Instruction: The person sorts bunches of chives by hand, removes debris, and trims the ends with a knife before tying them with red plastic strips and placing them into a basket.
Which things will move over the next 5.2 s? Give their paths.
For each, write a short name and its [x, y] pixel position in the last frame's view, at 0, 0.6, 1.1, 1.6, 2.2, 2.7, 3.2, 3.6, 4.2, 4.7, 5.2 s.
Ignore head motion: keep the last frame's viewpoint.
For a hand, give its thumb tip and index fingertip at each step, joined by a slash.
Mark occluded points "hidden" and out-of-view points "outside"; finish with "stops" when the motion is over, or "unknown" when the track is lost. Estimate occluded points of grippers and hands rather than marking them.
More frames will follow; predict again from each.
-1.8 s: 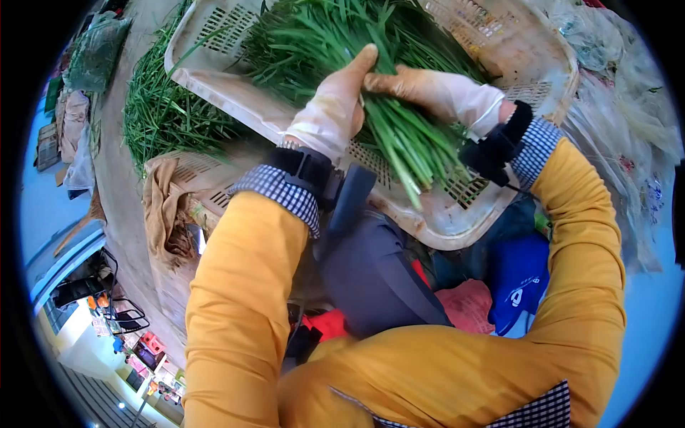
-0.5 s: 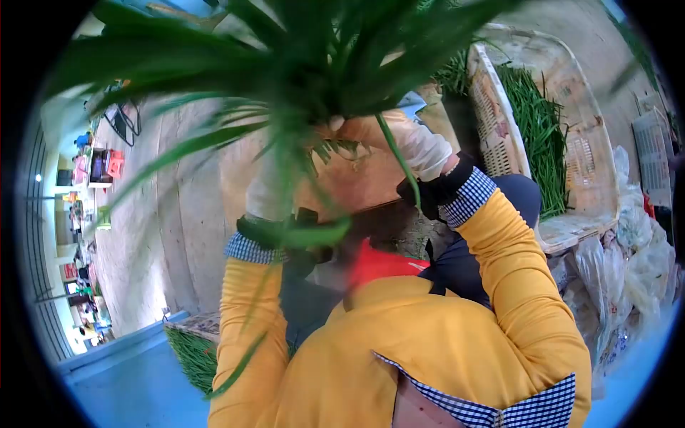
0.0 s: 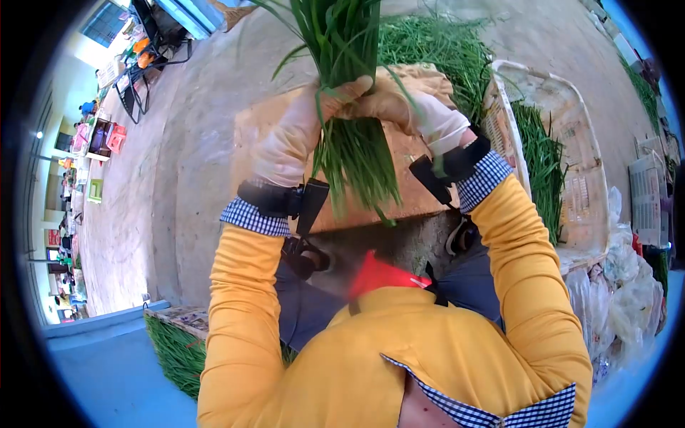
bunch of green chives: [345, 91] [353, 145] [352, 151] [354, 152] [354, 152] [354, 152] [354, 152] [354, 152] [354, 152] [353, 151] [362, 148]
left hand: [367, 82]/[366, 80] [292, 176]/[289, 172] [333, 193]/[322, 172] [354, 195]/[330, 164] [341, 188]/[337, 169] [336, 180]/[336, 174] [364, 185]/[336, 159] [344, 165]/[333, 140] [362, 147]/[366, 130] [343, 179]/[316, 150] [359, 139]/[319, 142]
right hand: [343, 109]/[333, 97] [418, 163]/[426, 141] [376, 156]/[388, 145] [349, 95]/[342, 93] [409, 197]/[411, 194] [357, 182]/[357, 183] [361, 252]/[336, 241] [393, 184]/[391, 178] [415, 121]/[408, 105] [397, 166]/[409, 140] [400, 157]/[411, 146]

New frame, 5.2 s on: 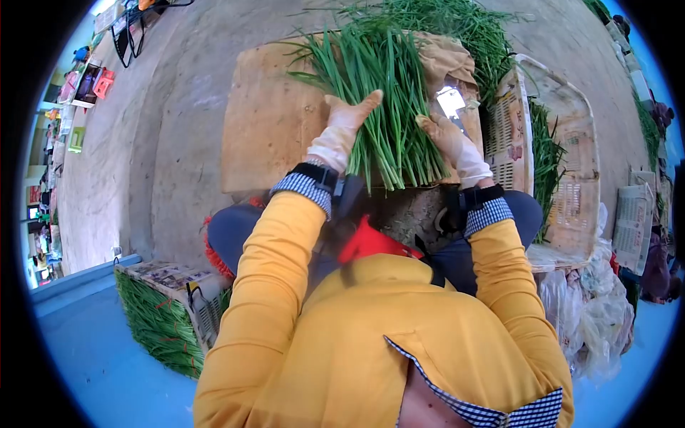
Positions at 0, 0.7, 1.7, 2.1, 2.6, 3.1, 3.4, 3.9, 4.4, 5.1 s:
left hand: [380, 93]/[330, 91] [402, 111]/[425, 88] [395, 123]/[412, 104] unknown
right hand: [419, 121]/[428, 113] [418, 160]/[411, 154] [451, 225]/[437, 222] [407, 159]/[410, 151] [406, 165]/[406, 161] [431, 98]/[429, 74] [381, 171]/[387, 151] [400, 152]/[398, 148] [415, 104]/[395, 91] [401, 67]/[388, 58]

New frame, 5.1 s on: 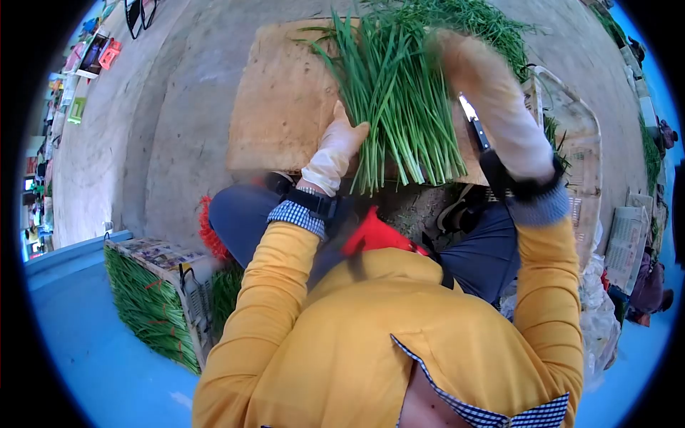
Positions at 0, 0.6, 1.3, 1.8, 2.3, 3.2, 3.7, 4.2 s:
bunch of green chives: [394, 98] [394, 98] [394, 98] [394, 98] [389, 102] [438, 46] [466, 43] [360, 115]
left hand: [377, 128]/[341, 103] [357, 143]/[339, 105] [365, 140]/[336, 103] [369, 113]/[339, 86] [364, 84]/[320, 69] [456, 37]/[454, 12] [456, 22]/[457, 5] [336, 99]/[348, 83]
right hand: [446, 61]/[433, 50] [373, 137]/[378, 127] [390, 168]/[375, 146] [434, 121]/[438, 114] [446, 102]/[447, 97] [436, 73]/[428, 40] [446, 35]/[440, 15] [337, 108]/[335, 91]

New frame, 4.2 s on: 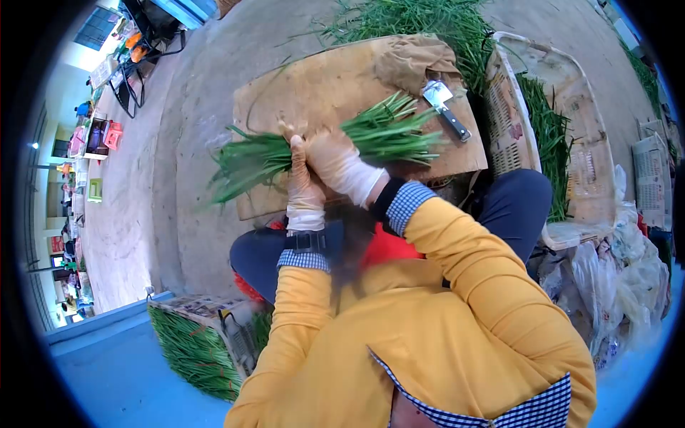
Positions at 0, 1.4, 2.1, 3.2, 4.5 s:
bunch of green chives: [326, 144] [291, 144] [279, 138] stops
left hand: [296, 139]/[307, 121] [260, 127]/[260, 114] [256, 129]/[259, 108] [250, 129]/[253, 117] [245, 120]/[251, 106]
right hand: [305, 145]/[301, 130] [411, 106]/[404, 107] [333, 146]/[338, 142] [354, 148]/[357, 142] [331, 185]/[323, 175]

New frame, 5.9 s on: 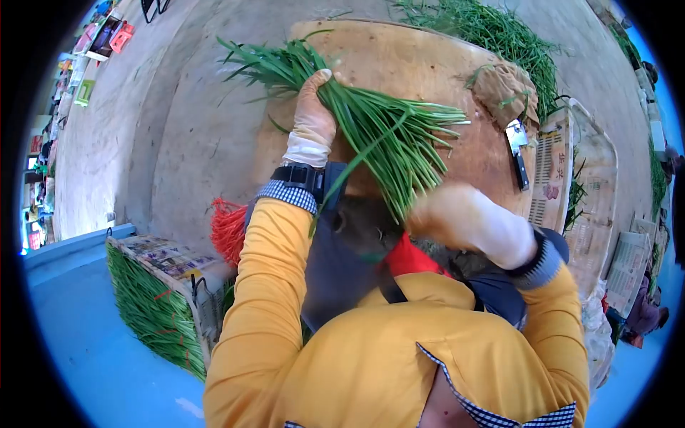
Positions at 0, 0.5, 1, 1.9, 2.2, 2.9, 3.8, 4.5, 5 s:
bunch of green chives: [362, 112] [361, 114] [361, 115] [393, 106] stops
left hand: [326, 71]/[334, 63] [329, 72]/[336, 64] [335, 69]/[345, 63] [359, 54]/[347, 54] [383, 155]/[327, 122] [412, 100]/[421, 57] [435, 120]/[456, 101] [432, 147]/[454, 119] [432, 148]/[451, 120]
right hand: [419, 222]/[415, 217] [604, 95]/[590, 73] [454, 131]/[457, 117] [464, 157]/[463, 141] [478, 148]/[490, 126] [467, 128]/[460, 130] [501, 202]/[493, 197] [468, 223]/[471, 215] [465, 227]/[465, 221]

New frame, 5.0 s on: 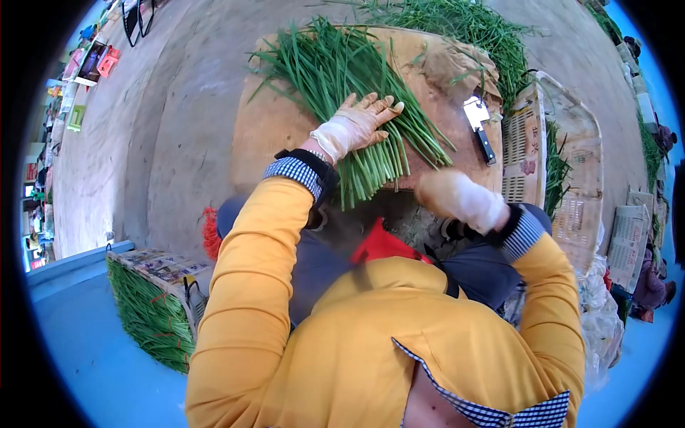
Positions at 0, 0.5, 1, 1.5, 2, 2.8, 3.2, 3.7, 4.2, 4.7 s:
left hand: [384, 133]/[400, 104] [334, 168]/[305, 135] [351, 171]/[332, 141] [348, 173]/[336, 150] [342, 162]/[337, 151] [344, 155]/[349, 161] [351, 170]/[350, 167] [348, 166]/[348, 163] [346, 165]/[347, 162] [355, 157]/[342, 152]
right hand: [425, 204]/[426, 199] [370, 156]/[385, 149] [383, 135]/[386, 137] [352, 176]/[361, 170] [355, 170]/[358, 164] [356, 199]/[345, 197] [351, 230]/[344, 228] [365, 134]/[381, 127] [356, 140]/[369, 140] [363, 153]/[367, 154]

